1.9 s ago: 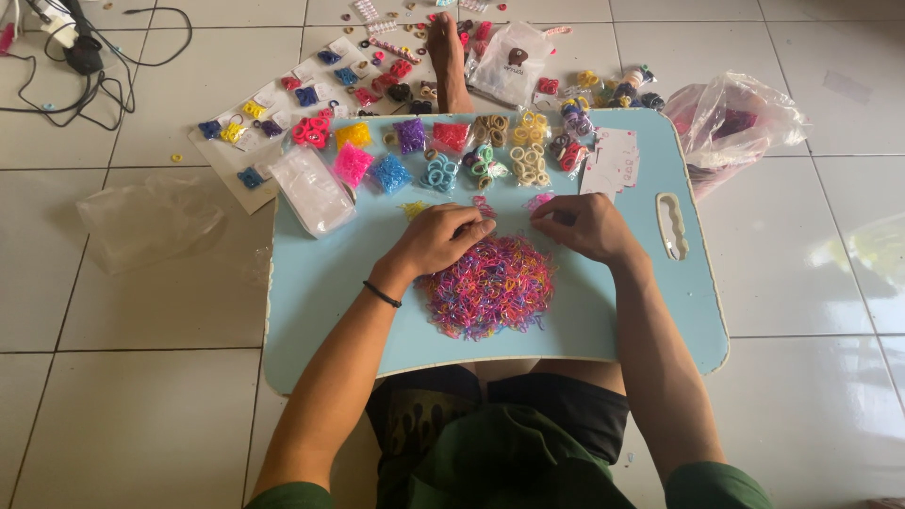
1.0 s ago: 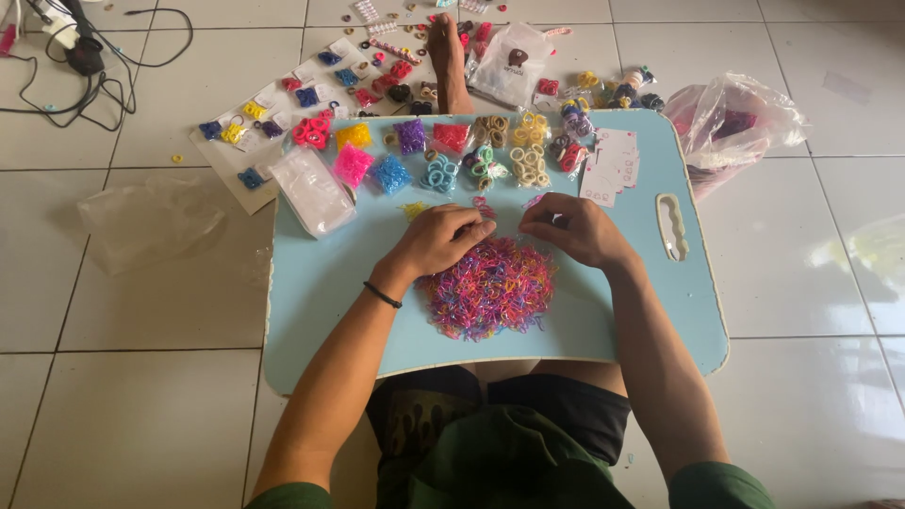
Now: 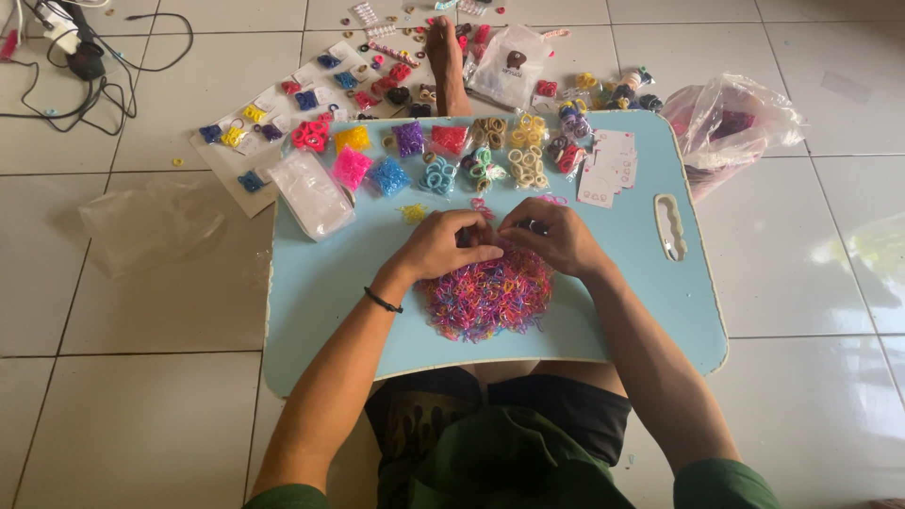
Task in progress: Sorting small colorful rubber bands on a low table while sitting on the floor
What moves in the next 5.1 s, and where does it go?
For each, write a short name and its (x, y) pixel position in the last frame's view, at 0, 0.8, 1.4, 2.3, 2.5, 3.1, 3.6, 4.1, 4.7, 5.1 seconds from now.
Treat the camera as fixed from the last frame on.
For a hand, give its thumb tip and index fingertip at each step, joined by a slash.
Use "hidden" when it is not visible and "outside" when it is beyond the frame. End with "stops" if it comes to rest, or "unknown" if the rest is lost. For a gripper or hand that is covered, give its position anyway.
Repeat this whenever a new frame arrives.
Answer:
left hand: (499, 252)/(492, 243) (492, 252)/(489, 246) (488, 238)/(484, 238) (488, 240)/(486, 240) (489, 239)/(485, 240) (490, 236)/(485, 240) (485, 237)/(484, 239) (482, 228)/(487, 226) (484, 234)/(486, 234) (484, 240)/(483, 245)
right hand: (502, 235)/(501, 229) (537, 208)/(538, 203) (545, 222)/(544, 218) (504, 261)/(498, 248) (491, 271)/(488, 255) (494, 271)/(493, 262) (557, 198)/(558, 195) (533, 219)/(529, 213) (516, 244)/(502, 236) (509, 248)/(497, 240)

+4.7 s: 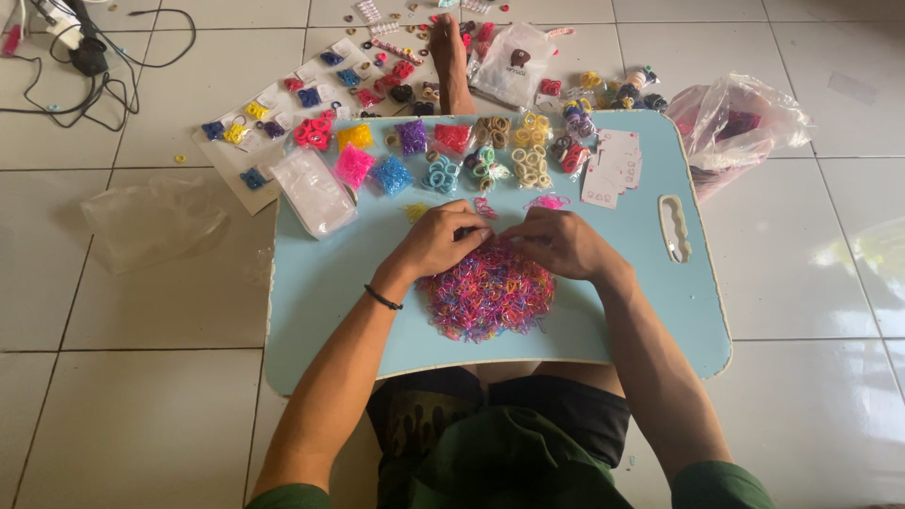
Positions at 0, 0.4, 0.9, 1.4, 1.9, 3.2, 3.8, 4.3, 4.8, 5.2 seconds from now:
left hand: (485, 234)/(488, 233) (486, 239)/(484, 244) (485, 234)/(485, 238) (478, 213)/(482, 215) (415, 184)/(442, 202) (472, 282)/(476, 269) (470, 276)/(473, 271) (456, 279)/(463, 271) (461, 278)/(466, 271) (485, 265)/(485, 257)
right hand: (518, 244)/(504, 235) (511, 247)/(498, 240) (520, 236)/(499, 223) (530, 229)/(512, 229) (525, 230)/(511, 229) (526, 231)/(511, 229) (524, 230)/(511, 230) (524, 232)/(511, 230) (524, 234)/(511, 231) (505, 267)/(500, 253)

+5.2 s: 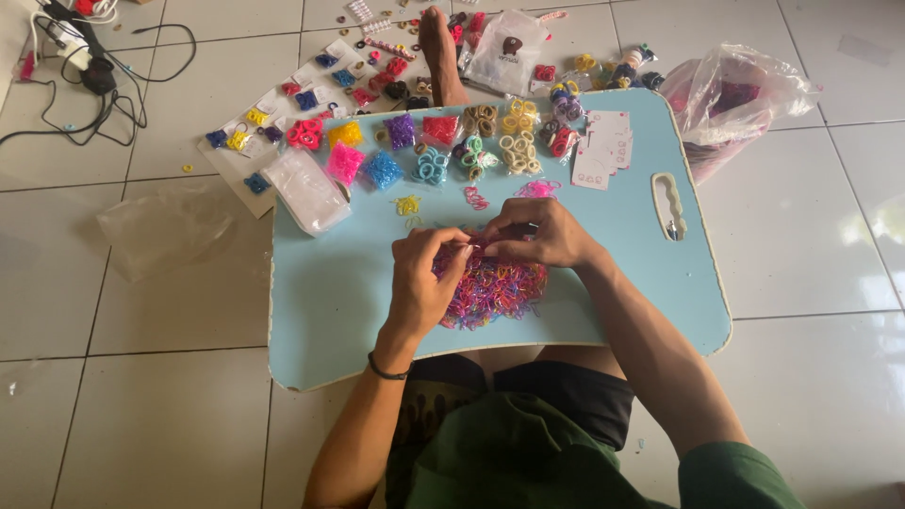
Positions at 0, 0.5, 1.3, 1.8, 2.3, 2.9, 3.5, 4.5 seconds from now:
left hand: (468, 249)/(467, 241) (470, 203)/(467, 192) (482, 267)/(465, 229) (489, 282)/(476, 244) (486, 282)/(474, 241) (489, 284)/(472, 241) (475, 277)/(471, 242) (478, 280)/(471, 239)
right hand: (489, 251)/(485, 237) (517, 192)/(516, 193) (517, 186)/(517, 180) (496, 311)/(490, 226) (492, 290)/(482, 247) (521, 273)/(511, 239) (510, 273)/(501, 244) (495, 287)/(493, 253)

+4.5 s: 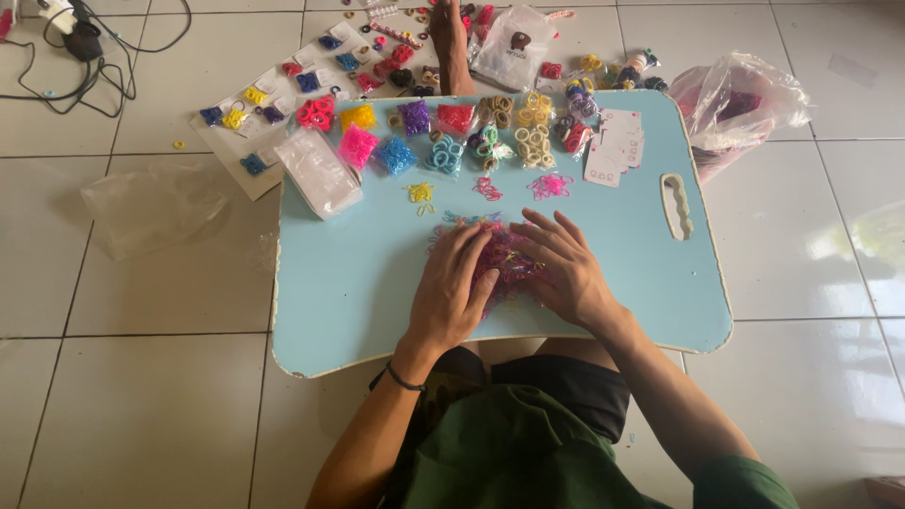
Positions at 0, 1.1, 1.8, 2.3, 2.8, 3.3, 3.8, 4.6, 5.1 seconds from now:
pile of multicolored rubber bands: (502, 262) (519, 256) (518, 272) (511, 274) (508, 269) stops
left hand: (496, 269)/(490, 227) (518, 258)/(505, 218) (525, 259)/(512, 218) (501, 248)/(502, 222) (506, 314)/(504, 239) (519, 330)/(513, 231) (513, 304)/(505, 227) (467, 241)/(471, 210) (474, 175)/(472, 181)
right hand: (510, 277)/(510, 243) (523, 274)/(526, 243) (506, 311)/(518, 228) (509, 303)/(524, 226) (510, 317)/(513, 232) (515, 303)/(517, 230) (504, 292)/(507, 240) (551, 210)/(549, 196) (537, 200)/(534, 195)

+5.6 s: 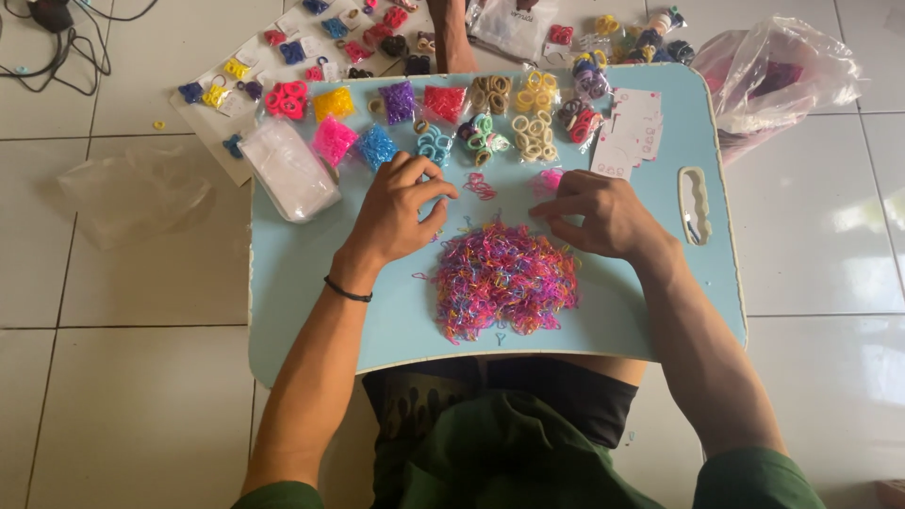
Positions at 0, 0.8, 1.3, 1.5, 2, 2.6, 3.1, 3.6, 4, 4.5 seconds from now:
left hand: (443, 199)/(454, 196) (432, 218)/(438, 215) (382, 249)/(417, 237) (346, 274)/(376, 247) (365, 256)/(360, 247) (504, 200)/(508, 206) (484, 194)/(478, 194) (338, 274)/(332, 273) (412, 250)/(414, 242) (416, 231)/(451, 226)
right hand: (552, 219)/(540, 217) (542, 219)/(530, 216) (546, 223)/(530, 215) (548, 224)/(532, 216) (546, 219)/(532, 212) (545, 219)/(531, 211) (568, 191)/(551, 183) stops

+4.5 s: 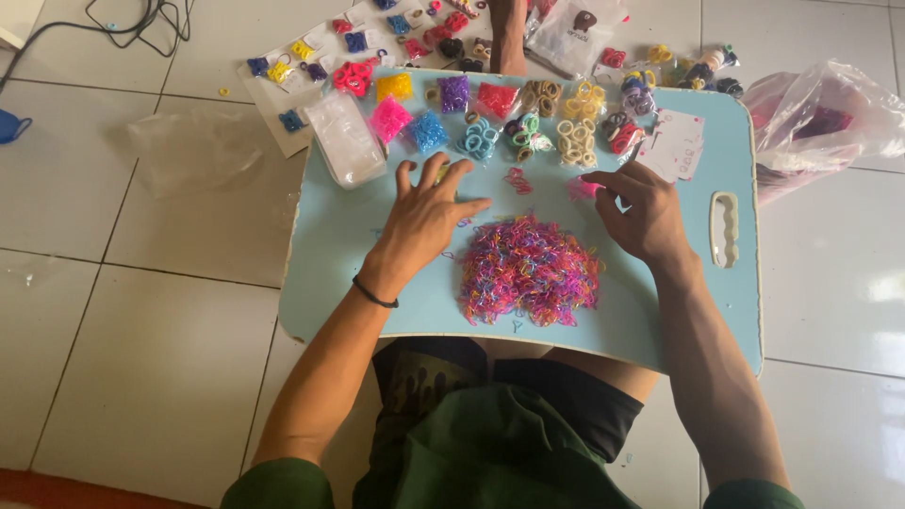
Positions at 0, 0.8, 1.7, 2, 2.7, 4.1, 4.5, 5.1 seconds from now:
left hand: (449, 207)/(483, 208) (345, 249)/(379, 226) (426, 236)/(443, 202) (447, 229)/(460, 216) (451, 230)/(450, 225) (425, 218)/(422, 216) (400, 196)/(399, 197) (411, 241)/(428, 218)

